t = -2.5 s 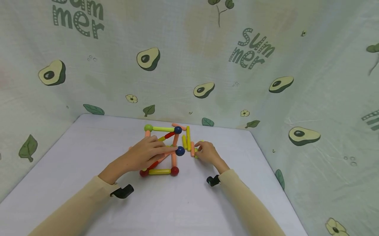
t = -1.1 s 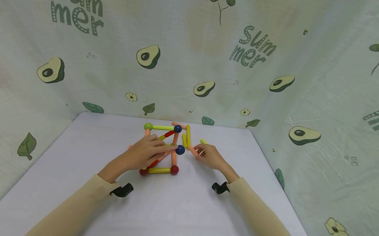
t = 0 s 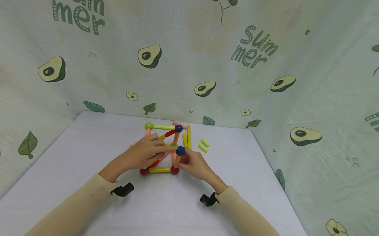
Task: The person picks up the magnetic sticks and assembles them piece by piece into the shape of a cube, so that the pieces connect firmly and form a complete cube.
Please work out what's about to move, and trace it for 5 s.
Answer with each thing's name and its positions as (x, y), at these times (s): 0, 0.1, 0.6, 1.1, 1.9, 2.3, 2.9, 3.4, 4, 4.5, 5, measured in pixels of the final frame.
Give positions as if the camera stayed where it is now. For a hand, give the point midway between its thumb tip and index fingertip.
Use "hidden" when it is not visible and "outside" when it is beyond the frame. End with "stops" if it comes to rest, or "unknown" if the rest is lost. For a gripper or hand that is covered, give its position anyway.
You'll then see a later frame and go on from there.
pink magnetic stick: (178, 161) (178, 161) (180, 157) (181, 155) stops
long yellow magnetic stick: (189, 143) (189, 143) (189, 143) (189, 143) (190, 141) (194, 148) (195, 150) (195, 157) (171, 161) (163, 157) (163, 157)
long yellow magnetic stick: (189, 131) (189, 131) (189, 131) (189, 131) (189, 130) (187, 137) (188, 140) stops
left hand: (171, 155) (170, 155) (161, 154) stops
right hand: (177, 162) (176, 162) (179, 160) (182, 156) (190, 143) (195, 150) (196, 152) (196, 160) (171, 164) (162, 160) (163, 160)

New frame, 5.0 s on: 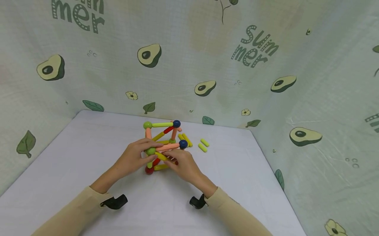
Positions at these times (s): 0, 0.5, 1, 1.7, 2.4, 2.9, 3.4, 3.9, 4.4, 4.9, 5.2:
short lime green magnetic stick: (203, 147) (203, 147) (203, 147) (200, 151) (177, 164) (176, 163) (180, 162) (182, 164) (181, 163) (176, 162) (173, 162)
right hand: (162, 160) (187, 159) (205, 147) (201, 152) (177, 166) (175, 165) (179, 165) (181, 168) (179, 165) (175, 165) (173, 164)

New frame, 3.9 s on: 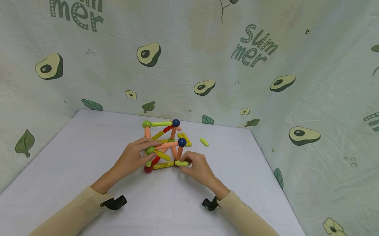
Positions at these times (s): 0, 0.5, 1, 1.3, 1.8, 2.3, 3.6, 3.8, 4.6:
pink magnetic stick: (179, 153) (179, 153) (179, 153) (179, 153) (179, 153) (178, 151) (165, 157) (164, 158) (154, 164)
long yellow magnetic stick: (162, 155) (162, 155) (162, 155) (162, 155) (162, 154) (160, 153) (149, 153) (149, 154) hidden
short lime green magnetic stick: (182, 163) (181, 162) (176, 161) (173, 161) (172, 159) (171, 158) (156, 161) (156, 161) hidden
right hand: (181, 167) (178, 165) (174, 164) (172, 163) (170, 161) (178, 156) (179, 147) (175, 145) (179, 163)

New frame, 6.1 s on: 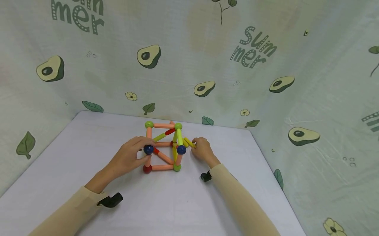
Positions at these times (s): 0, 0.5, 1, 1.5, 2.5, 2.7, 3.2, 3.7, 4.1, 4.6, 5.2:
long yellow magnetic stick: (189, 142) (196, 140) (184, 140) (167, 147) (166, 149) (167, 147) stops
long yellow magnetic stick: (185, 144) (185, 144) hidden hidden hidden hidden hidden hidden (185, 143) (187, 145) (194, 154)
right hand: (193, 147) (201, 144) (189, 143) (172, 150) (171, 152) (172, 149) (186, 140) (190, 141) (185, 143) (190, 147) (198, 157)

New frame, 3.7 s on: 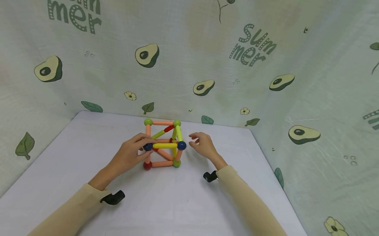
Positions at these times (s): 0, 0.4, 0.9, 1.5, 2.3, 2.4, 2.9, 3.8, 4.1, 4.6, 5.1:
long yellow magnetic stick: hidden (184, 142) (187, 144) (194, 153) (187, 163) (185, 163) (171, 163) (160, 163) stops
left hand: (153, 149) (151, 148) (150, 147) (151, 147) (152, 149) (152, 149) (152, 149) (153, 149) (152, 149) (152, 166) (161, 165)
right hand: (190, 140) (185, 143) (190, 147) (198, 157) (191, 167) (189, 168) (174, 166) (162, 164) (161, 165) (164, 164) (164, 164)

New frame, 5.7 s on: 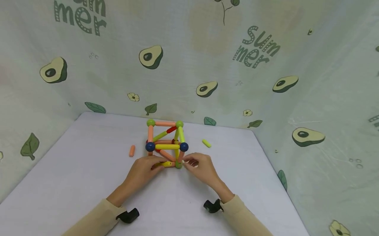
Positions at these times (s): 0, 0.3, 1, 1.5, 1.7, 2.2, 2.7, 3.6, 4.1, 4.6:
short lime green magnetic stick: (207, 143) (207, 143) (206, 143) (207, 149) (206, 151) (195, 161) (179, 164) (180, 163) (178, 162) (177, 163)
right hand: (183, 163) (208, 151) (210, 145) (210, 151) (208, 154) (196, 166) (180, 168) (179, 167) stops

